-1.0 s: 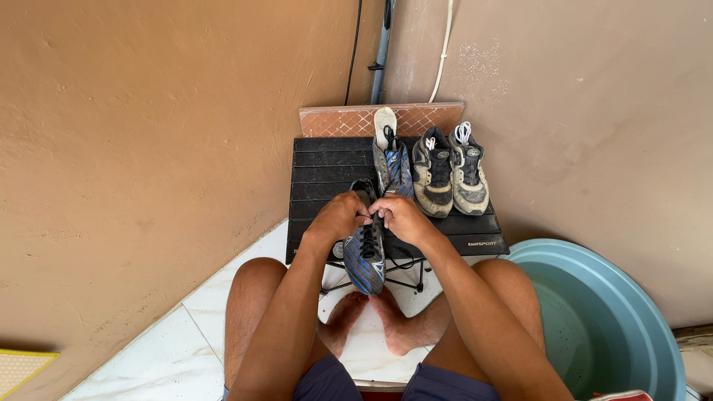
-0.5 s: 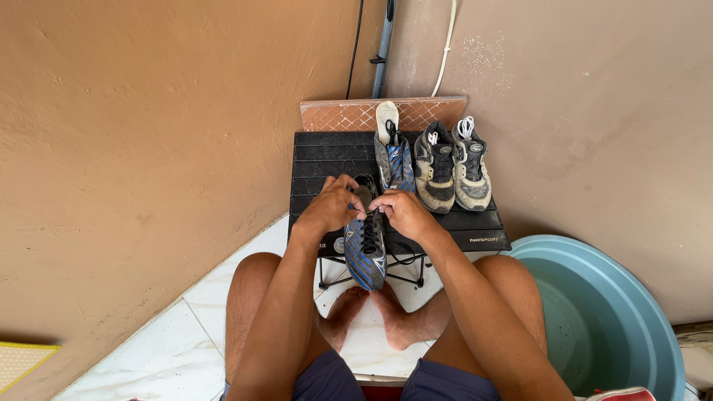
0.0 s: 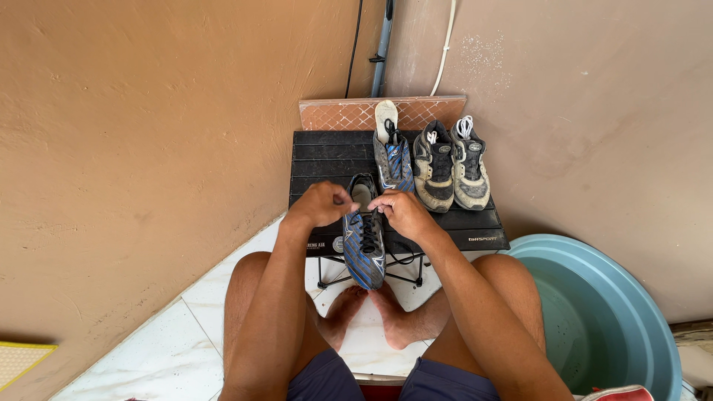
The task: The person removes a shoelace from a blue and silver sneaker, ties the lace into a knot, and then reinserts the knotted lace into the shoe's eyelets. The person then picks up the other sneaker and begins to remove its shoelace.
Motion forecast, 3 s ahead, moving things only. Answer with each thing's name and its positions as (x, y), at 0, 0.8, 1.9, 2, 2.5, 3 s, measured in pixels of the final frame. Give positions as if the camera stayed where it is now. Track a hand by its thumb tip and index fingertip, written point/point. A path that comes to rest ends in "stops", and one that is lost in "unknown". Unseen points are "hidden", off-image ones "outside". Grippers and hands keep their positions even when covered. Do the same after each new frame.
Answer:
left hand: (356, 210)/(348, 207) (366, 216)/(361, 210) (366, 214)/(363, 208) (366, 215)/(361, 211) (365, 216)/(362, 213) (325, 227)/(320, 224)

